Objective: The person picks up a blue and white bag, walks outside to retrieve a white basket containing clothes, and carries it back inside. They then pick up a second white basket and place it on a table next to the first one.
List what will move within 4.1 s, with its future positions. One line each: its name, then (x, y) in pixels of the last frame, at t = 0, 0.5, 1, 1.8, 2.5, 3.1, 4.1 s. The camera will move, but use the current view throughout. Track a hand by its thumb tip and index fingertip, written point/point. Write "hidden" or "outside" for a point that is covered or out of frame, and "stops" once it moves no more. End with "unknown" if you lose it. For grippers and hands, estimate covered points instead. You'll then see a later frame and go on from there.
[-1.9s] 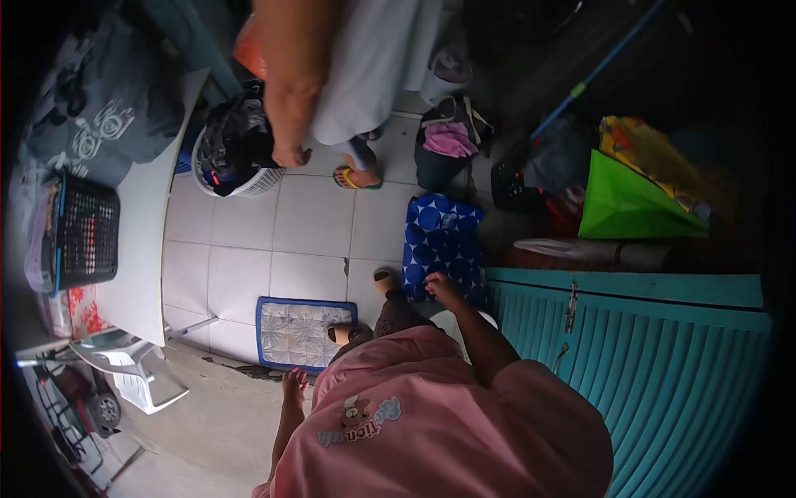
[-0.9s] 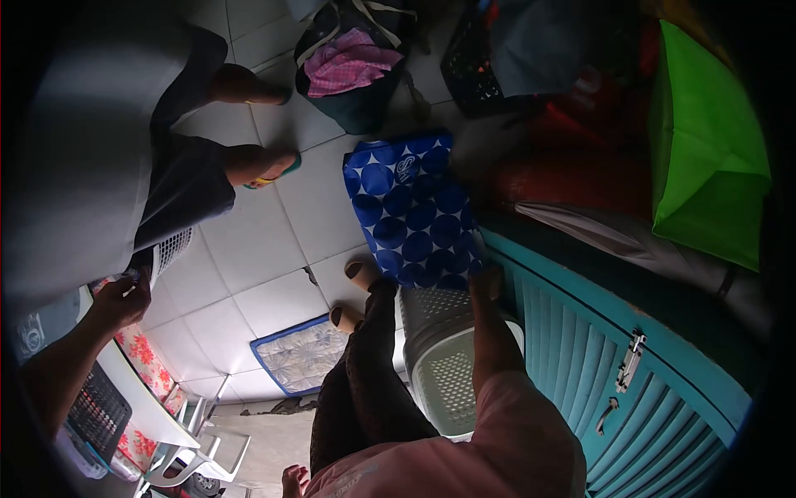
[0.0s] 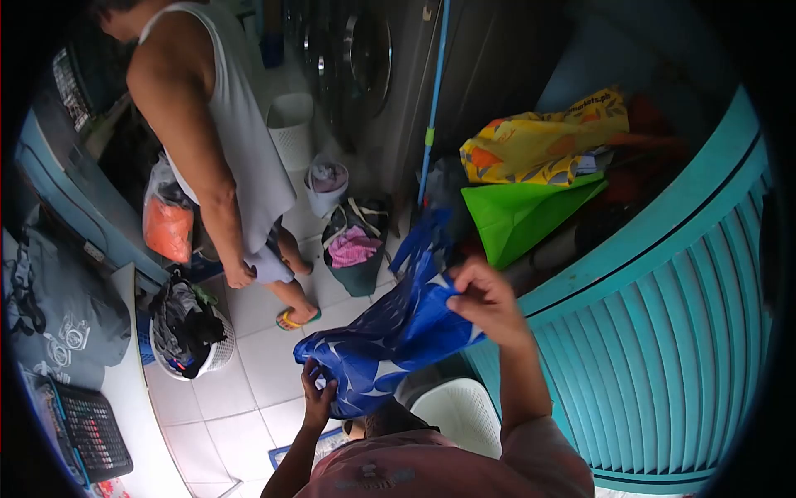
blue and white patterned bag: (392, 330) (398, 95) outside (487, 108) (486, 107) (473, 113) hidden
left hand: (336, 386)/(312, 362) (397, 352)/(310, 236) (446, 31)/outside (457, 159)/(450, 134) (468, 133)/(458, 127) (413, 187)/(414, 182) (374, 413)/(371, 415)
right hand: (449, 305)/(463, 293) outside unknown

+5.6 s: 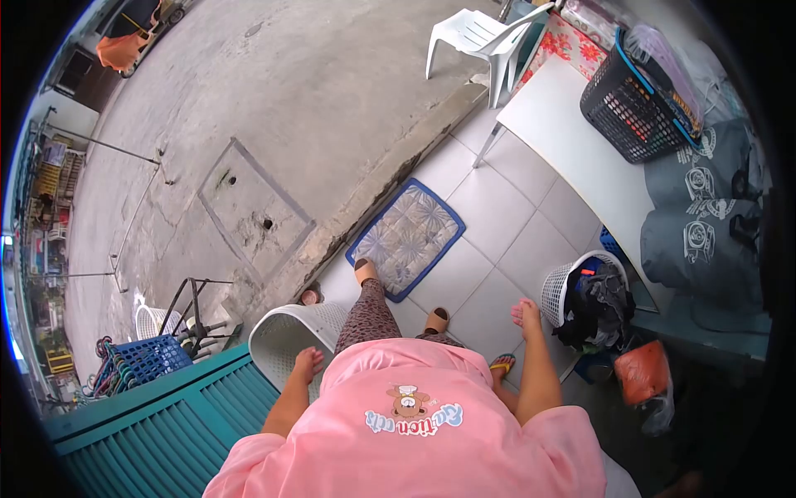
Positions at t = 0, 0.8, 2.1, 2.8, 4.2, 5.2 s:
left hand: (314, 351)/(316, 349) (300, 335)/(301, 333) (343, 253)/(347, 250) (265, 251)/(269, 248) (184, 258)/(187, 261) (196, 258)/(200, 260)
right hand: (521, 303)/(519, 300) (493, 341)/(491, 337) (460, 393)/(460, 391) (416, 335)/(417, 333) (262, 126)/(266, 128) (57, 201)/(52, 213)

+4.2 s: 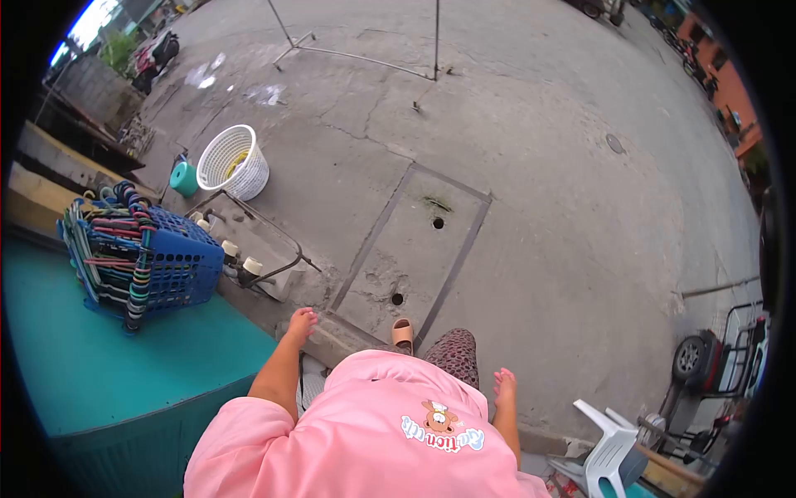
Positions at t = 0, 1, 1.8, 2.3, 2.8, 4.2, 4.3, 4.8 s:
round white laundry basket with light blue and yellow clothes: (234, 164) (234, 164) (234, 164) (234, 164) (234, 164) (244, 152) (244, 152) (232, 142)
left hand: (312, 314)/(312, 309) (323, 293)/(323, 294) (356, 225)/(355, 226) (291, 226)/(293, 234) (328, 196)/(337, 205) (321, 131)/(327, 135) (319, 135)/(325, 140) (362, 157)/(359, 160)
right hand: (501, 374)/(500, 369) (255, 35)/(219, 40) (256, 92)/(253, 103) (275, 113)/(274, 117) (247, 137)/(252, 141) (238, 135)/(239, 139) (240, 138)/(242, 142) (262, 145)/(268, 144)

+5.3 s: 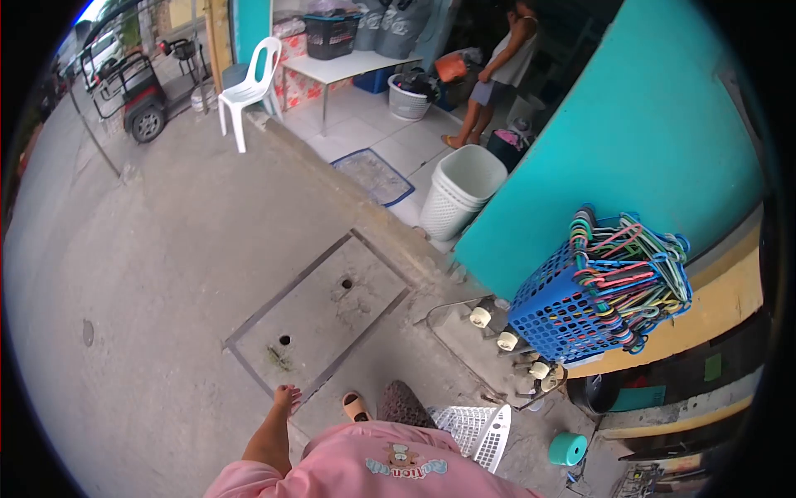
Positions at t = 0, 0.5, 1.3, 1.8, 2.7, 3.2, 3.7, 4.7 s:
round white laundry basket with light blue and yellow clothes: (473, 436) (425, 389) (353, 317) (318, 286) (334, 93) (312, 53) (317, 53) (326, 46)
left hand: (292, 388)/(292, 386) (226, 345)/(229, 343) (145, 342)/(149, 344) (162, 196)/(165, 197) (259, 88)/(262, 99) (274, 64)/(277, 64) (283, 55)/(283, 56) (299, 41)/(301, 41)
right hand: (441, 440)/(437, 444) (415, 413)/(417, 415) (352, 346)/(359, 345) (302, 297)/(308, 307) (328, 84)/(337, 87) (321, 44)/(325, 43) (332, 51)/(336, 53) unknown

